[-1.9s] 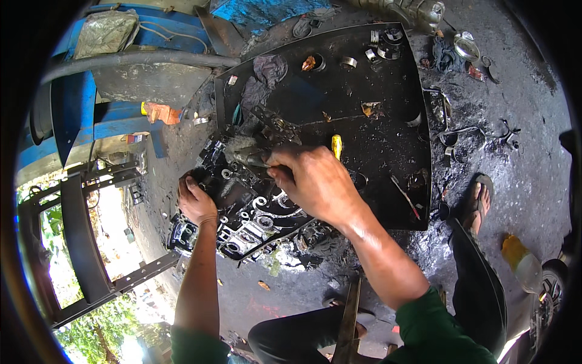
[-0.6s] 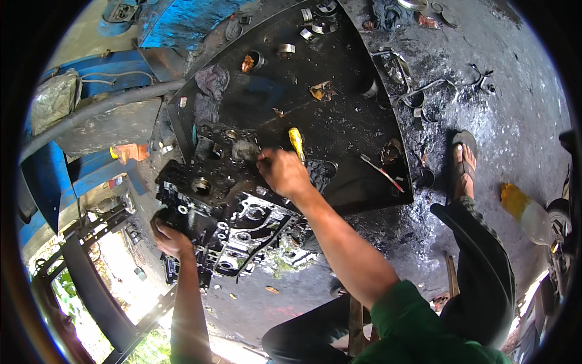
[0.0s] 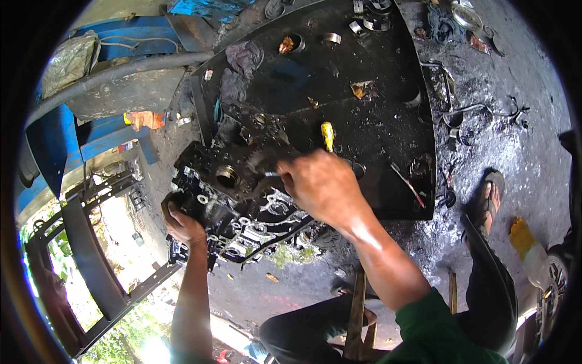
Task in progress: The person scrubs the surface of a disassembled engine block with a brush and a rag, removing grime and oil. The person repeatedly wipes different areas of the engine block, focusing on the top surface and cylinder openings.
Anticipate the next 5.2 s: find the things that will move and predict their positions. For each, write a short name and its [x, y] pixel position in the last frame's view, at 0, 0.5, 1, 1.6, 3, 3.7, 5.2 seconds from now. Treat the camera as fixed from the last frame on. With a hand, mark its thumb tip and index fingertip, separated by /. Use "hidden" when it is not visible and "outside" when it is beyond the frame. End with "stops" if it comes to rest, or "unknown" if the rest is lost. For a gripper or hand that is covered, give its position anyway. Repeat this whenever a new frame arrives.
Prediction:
paintbrush with dark handle: [264, 169] [251, 171] [246, 132] [272, 156] [313, 119] [361, 164] [246, 168]
right hand: [293, 174]/[291, 169] [268, 162]/[264, 154] [263, 94]/[252, 124] [346, 125]/[302, 142] [326, 116]/[326, 110] [365, 172]/[366, 163] [269, 180]/[265, 165]

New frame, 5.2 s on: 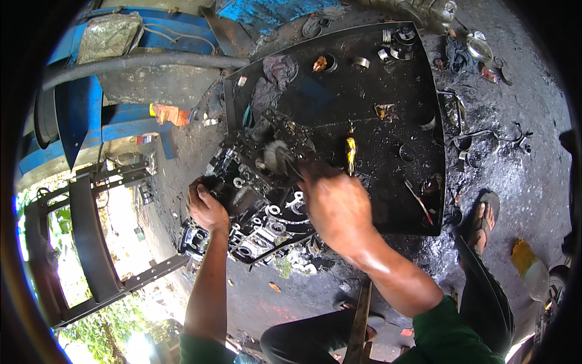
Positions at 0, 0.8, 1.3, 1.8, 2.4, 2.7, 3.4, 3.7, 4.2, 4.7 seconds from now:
paintbrush with dark handle: [284, 160] [275, 161] [280, 138] [275, 140] [251, 138] [251, 140] [257, 146] [257, 142] [317, 162] [308, 149]
right hand: [304, 174]/[301, 161] [292, 172]/[297, 166] [289, 156]/[296, 147] [291, 158]/[297, 149] [267, 149]/[269, 139] [270, 153]/[274, 150] [276, 159]/[280, 145] [277, 156]/[276, 140] [322, 168]/[326, 161] [321, 170]/[322, 176]

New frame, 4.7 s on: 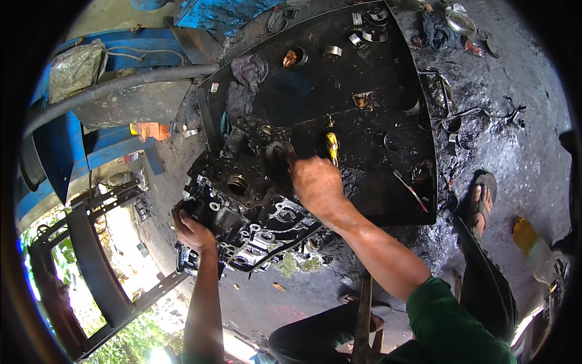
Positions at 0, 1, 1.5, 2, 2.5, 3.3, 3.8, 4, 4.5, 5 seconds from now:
paintbrush with dark handle: [284, 155] [370, 192] [292, 149] [298, 153] [268, 128] [269, 133] [265, 129] [264, 122] [268, 132] [260, 116]
right hand: [300, 175]/[303, 181] [365, 196]/[367, 189] [308, 163]/[305, 156] [308, 160]/[308, 158] [279, 152]/[280, 158] [281, 136]/[280, 133] [277, 136]/[276, 129] [280, 135]/[279, 127] [276, 139]/[277, 132] [270, 124]/[269, 119]

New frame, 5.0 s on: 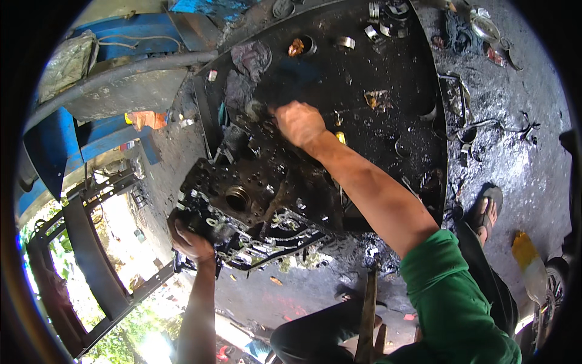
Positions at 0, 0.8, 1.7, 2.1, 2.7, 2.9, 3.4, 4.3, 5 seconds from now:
paintbrush with dark handle: [262, 111] [250, 114] [258, 115] [261, 116] hidden hidden hidden hidden hidden
left hand: [174, 221]/[179, 210] [177, 222]/[179, 211] [176, 222]/[179, 212] [175, 225]/[179, 215] [180, 222]/[180, 213] [187, 216]/[179, 212] [176, 221]/[178, 209] [176, 223]/[178, 210] [182, 219]/[182, 207]
right hand: [273, 120]/[272, 114] [257, 119]/[260, 112] [274, 124]/[271, 113] [288, 117]/[273, 114] [261, 124]/[258, 123] [244, 116]/[242, 115] [301, 118]/[301, 115] [275, 113]/[275, 111] [229, 109]/[229, 105]

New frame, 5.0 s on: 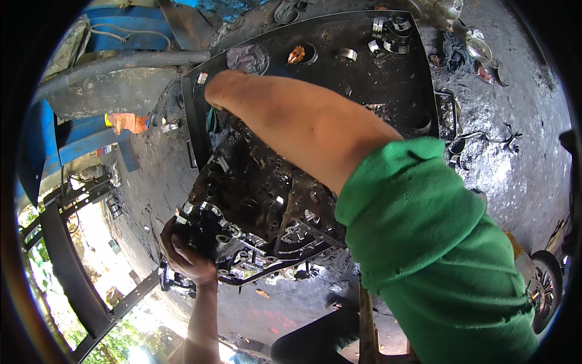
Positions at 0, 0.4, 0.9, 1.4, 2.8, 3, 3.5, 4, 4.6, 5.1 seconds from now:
paintbrush with dark handle: hidden hidden [373, 226] [297, 143] [288, 140] [292, 133] [290, 139] [289, 139] [293, 138] [331, 177]
left hand: [175, 234]/[174, 220] [172, 234]/[173, 220] [167, 237]/[167, 224] [166, 238]/[166, 224] [175, 234]/[169, 231] [172, 235]/[161, 231] [167, 237]/[159, 230] [168, 236]/[163, 229] [167, 232]/[163, 222] [164, 224]/[159, 212]
right hand: [225, 113]/[224, 109] [259, 125]/[259, 124] [377, 221]/[379, 217] [313, 160]/[302, 153] [297, 142]/[295, 140] [305, 145]/[300, 140] [304, 152]/[303, 156] [300, 146]/[297, 141] [310, 147]/[305, 141] [346, 186]/[343, 184]

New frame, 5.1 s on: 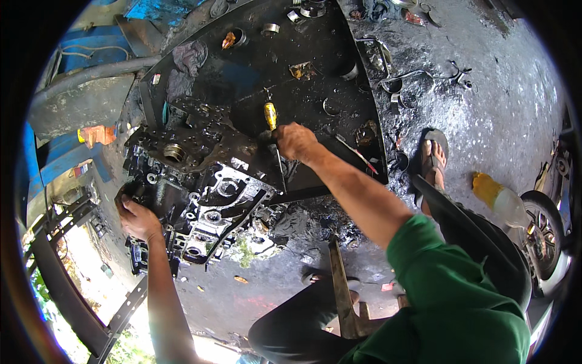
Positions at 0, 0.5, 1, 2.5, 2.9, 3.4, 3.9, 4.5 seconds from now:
paintbrush with dark handle: [268, 136] [266, 142] [263, 142] [268, 141] [279, 167] [259, 146] [285, 153] [338, 163]
oily engine block: [198, 187] [197, 186] [193, 186] [190, 188] [188, 186] [191, 187] [190, 194] [181, 210]
left hand: [122, 196]/[120, 191] [122, 192]/[122, 185] [119, 194]/[119, 187] [116, 200]/[115, 195] [115, 203]/[114, 197] [117, 201]/[114, 195] [125, 195]/[124, 186] [131, 183]/[129, 178]
right hand: [283, 142]/[281, 142] [280, 137]/[275, 138] [278, 140]/[274, 140] [286, 146]/[281, 143] [296, 176]/[293, 169] [269, 139]/[266, 138] [305, 154]/[299, 147] [344, 169]/[345, 163]

